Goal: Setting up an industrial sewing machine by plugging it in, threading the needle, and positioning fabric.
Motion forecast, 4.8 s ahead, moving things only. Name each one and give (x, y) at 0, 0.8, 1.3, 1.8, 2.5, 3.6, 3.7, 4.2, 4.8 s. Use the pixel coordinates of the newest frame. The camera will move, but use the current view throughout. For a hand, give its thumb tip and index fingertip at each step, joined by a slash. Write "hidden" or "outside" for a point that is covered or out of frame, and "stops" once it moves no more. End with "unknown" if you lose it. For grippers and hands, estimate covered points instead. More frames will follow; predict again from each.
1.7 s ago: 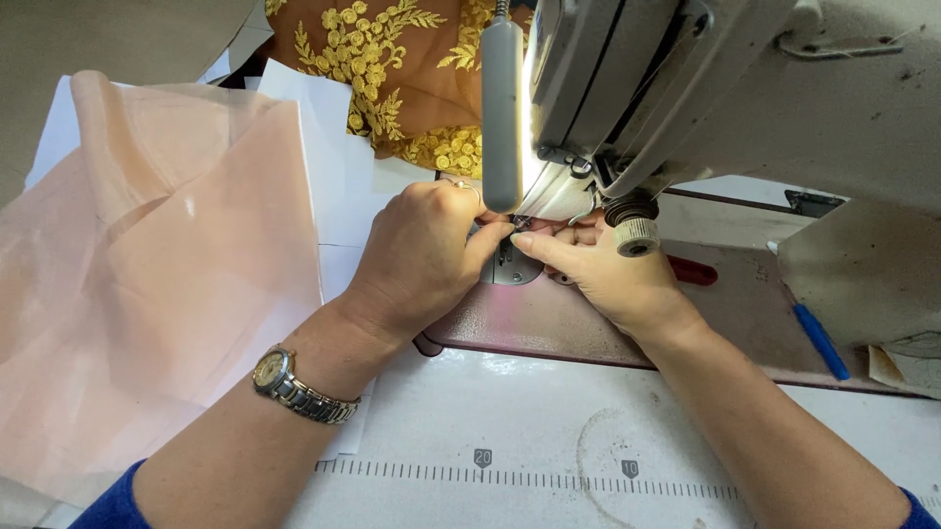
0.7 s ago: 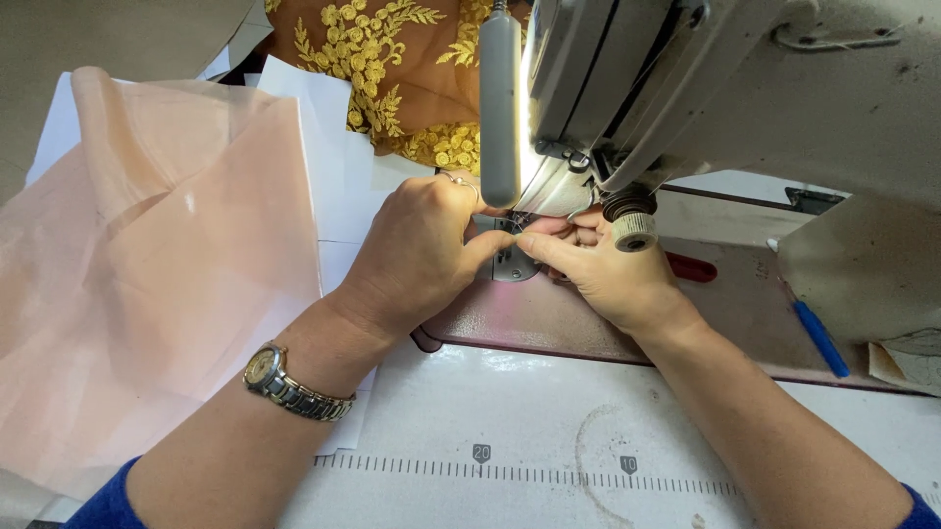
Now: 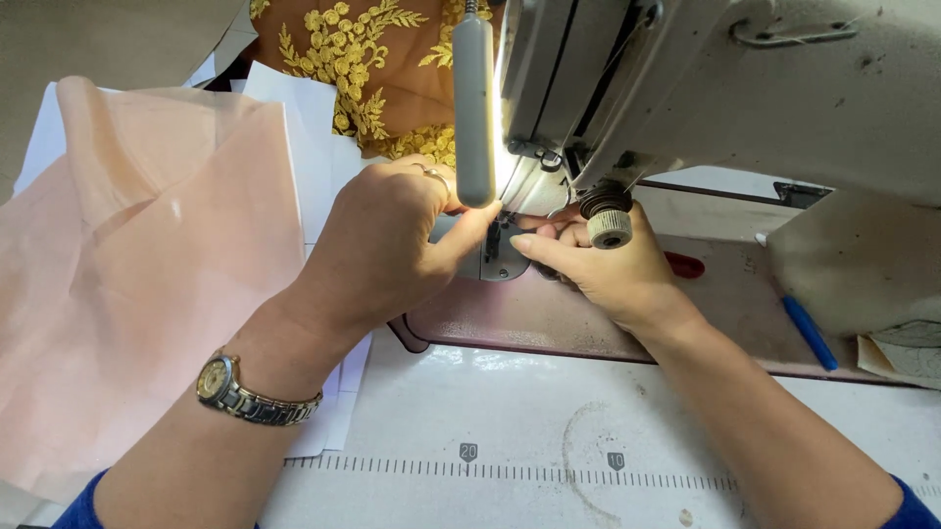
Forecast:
white sewing thread: (507, 229) (503, 232) (520, 285) (509, 270) (510, 233) stops
left hand: (492, 207)/(409, 234) (473, 212)/(421, 226) (517, 278)/(535, 272) (502, 268)/(503, 274) (493, 243)/(499, 253) (490, 238)/(499, 247) stops
right hand: (519, 239)/(544, 246) (509, 245)/(525, 253) (524, 301)/(532, 320) (520, 277)/(513, 276) (537, 226)/(539, 233) (545, 243)/(549, 243) stops

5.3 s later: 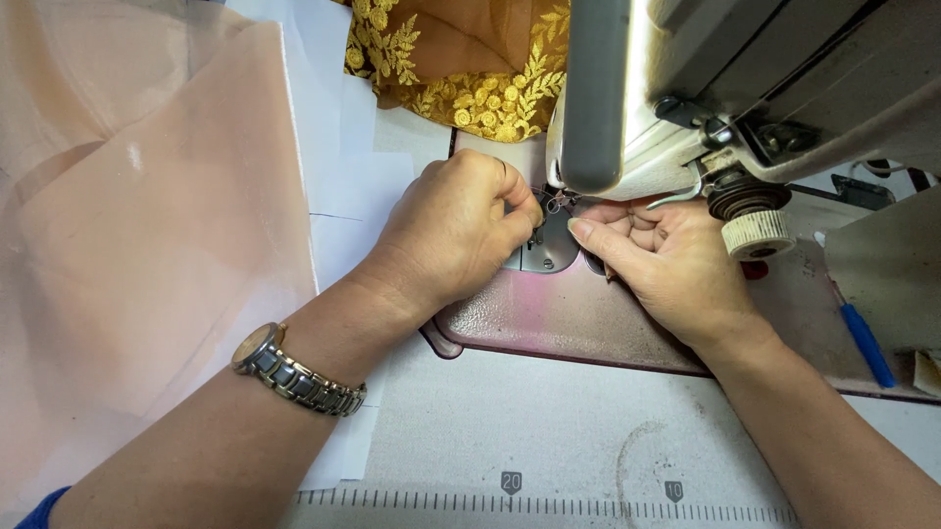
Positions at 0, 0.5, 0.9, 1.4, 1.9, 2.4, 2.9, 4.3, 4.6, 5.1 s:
white sewing thread: (550, 207) (550, 207) (550, 206) (550, 209) (545, 218) (545, 218) (559, 218) (666, 339) (587, 267) (588, 268)
left hand: (525, 215)/(532, 223) (527, 210)/(529, 223) (527, 211)/(530, 223) (528, 211)/(530, 224) (529, 210)/(530, 224) (525, 222)/(525, 224) (511, 211)/(533, 202) (657, 349)/(645, 352) (646, 346)/(633, 337) (651, 338)/(628, 331)
right hand: (577, 226)/(580, 224) (569, 227)/(564, 214) (567, 225)/(560, 211) (567, 226)/(558, 210) (559, 231)/(553, 219) (559, 226)/(556, 220) (619, 204)/(604, 199) (703, 342)/(697, 350) outside outside

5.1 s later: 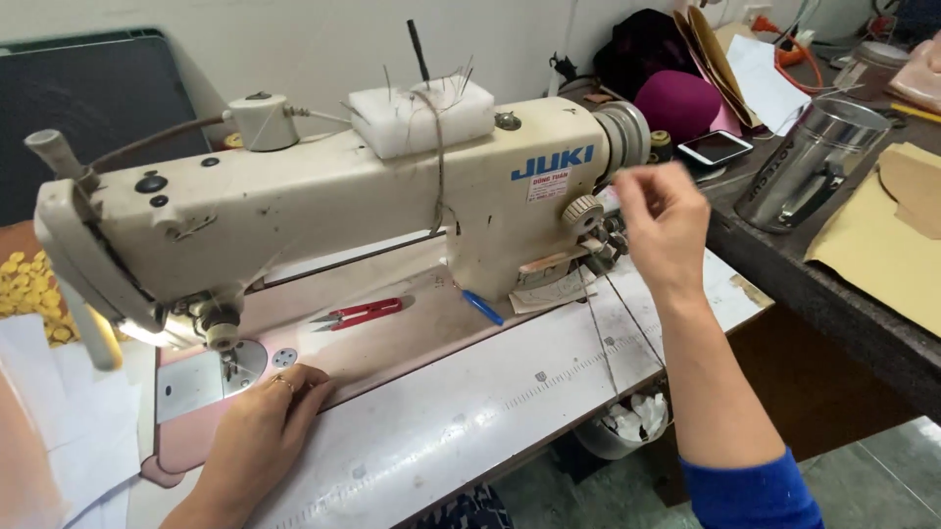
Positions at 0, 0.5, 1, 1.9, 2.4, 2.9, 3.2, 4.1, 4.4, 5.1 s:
left hand: (328, 390)/(322, 393) (322, 388)/(322, 388) (309, 383)/(308, 386) (308, 383)/(305, 382) (313, 379)/(305, 386) (315, 384)/(311, 387) (318, 387)/(314, 391) (322, 395)/(314, 405) stops
right hand: (619, 175)/(619, 191) (595, 82)/(600, 118) (620, 86)/(643, 129) (608, 77)/(632, 122) (649, 100)/(651, 157) (654, 123)/(652, 167) (607, 88)/(632, 129) (657, 119)/(656, 169) (636, 88)/(651, 140) (638, 88)/(646, 125)

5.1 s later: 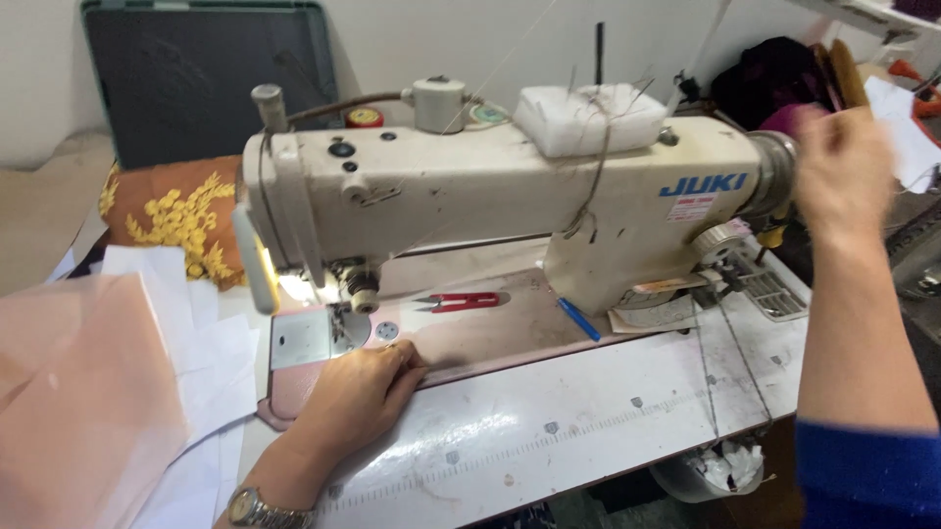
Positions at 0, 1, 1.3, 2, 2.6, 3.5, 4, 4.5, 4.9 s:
red thread snips: (459, 301) (459, 301) (459, 301) (459, 301) (459, 302) (485, 261) (498, 283) stops
white sewing thread: (353, 342) (356, 345) (353, 344) (349, 355) (362, 361) (355, 354) (385, 362) (389, 407) (368, 396)
left hand: (422, 373)/(407, 380) (432, 412)/(420, 420) (433, 420)/(421, 423) (437, 422)/(419, 424) (439, 433)/(421, 434) (430, 414)/(424, 421) (438, 420)/(425, 415) (415, 438)/(410, 433) (402, 451)/(404, 433)
right hand: (801, 120)/(800, 160) (342, 325)/(356, 327) (345, 319)/(353, 321) (353, 347)/(340, 340) (427, 266)/(446, 277) (426, 282)/(464, 306) (413, 340)/(412, 342) (384, 427)/(392, 421) (373, 405)/(414, 413)

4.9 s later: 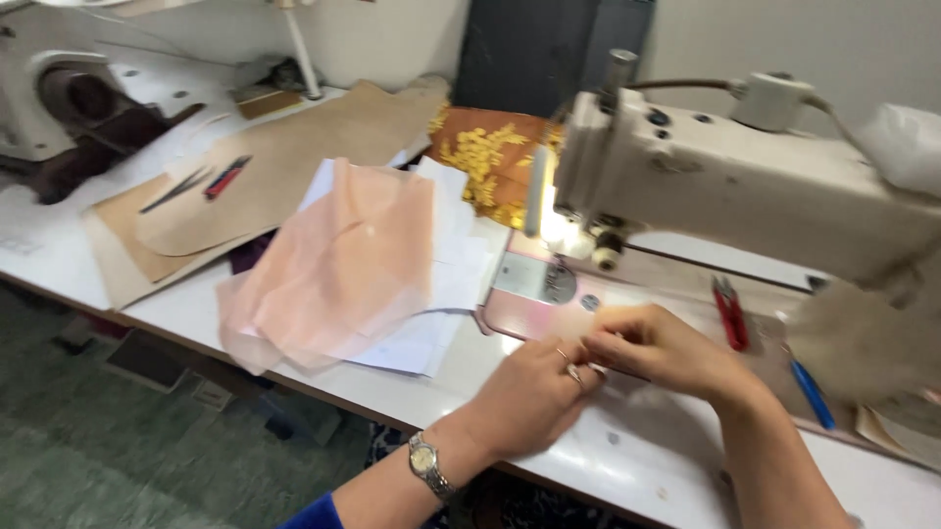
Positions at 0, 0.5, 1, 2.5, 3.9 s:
sheer peach fabric piece: (346, 264) (346, 264) (354, 261) (365, 260) (454, 266)
white sewing thread: (579, 335) (578, 323) (571, 320) (571, 296) (579, 303)
left hand: (588, 394)/(595, 382) (408, 276)/(414, 257) (350, 251)/(353, 243) (353, 263)/(364, 239) (432, 253)/(436, 236)
right hand: (582, 344)/(612, 370) (585, 333)/(595, 368) (575, 331)/(592, 355) (567, 327)/(594, 331) (589, 310)/(588, 325)

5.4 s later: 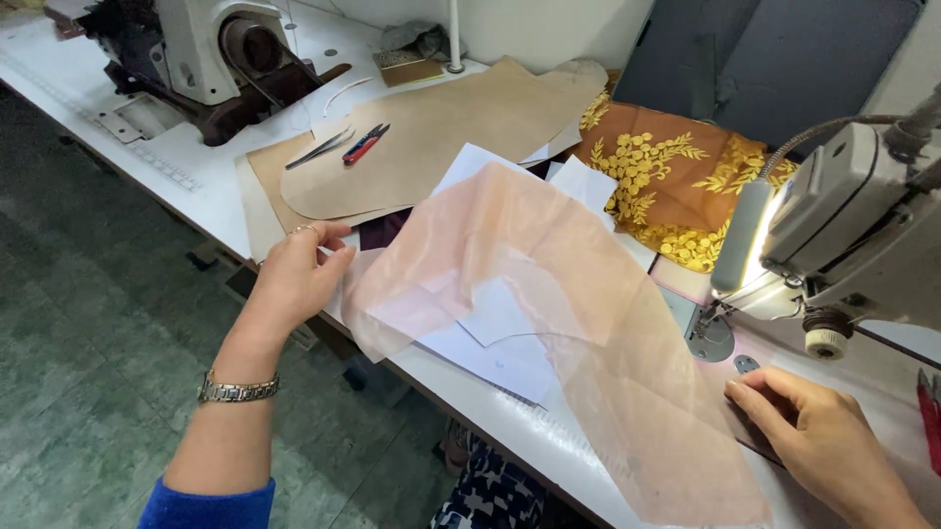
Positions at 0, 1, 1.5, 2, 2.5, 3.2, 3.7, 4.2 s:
sheer peach fabric piece: (544, 264) (587, 318) (584, 329) (585, 376) (582, 397) (454, 300) (472, 267) (513, 307)
left hand: (348, 249)/(349, 232) (548, 285)/(562, 257) (720, 379)/(716, 366) (669, 346)/(674, 321) (658, 335)/(643, 332) (380, 109)/(391, 83) (386, 67)/(370, 38) (551, 148)/(525, 102)
right hand: (737, 394)/(735, 415) (736, 384)/(743, 418) (702, 446)/(689, 388) (714, 499)/(708, 506) (728, 477)/(701, 481) (734, 441)/(721, 407) (739, 425)/(700, 407) (715, 479)/(699, 443)

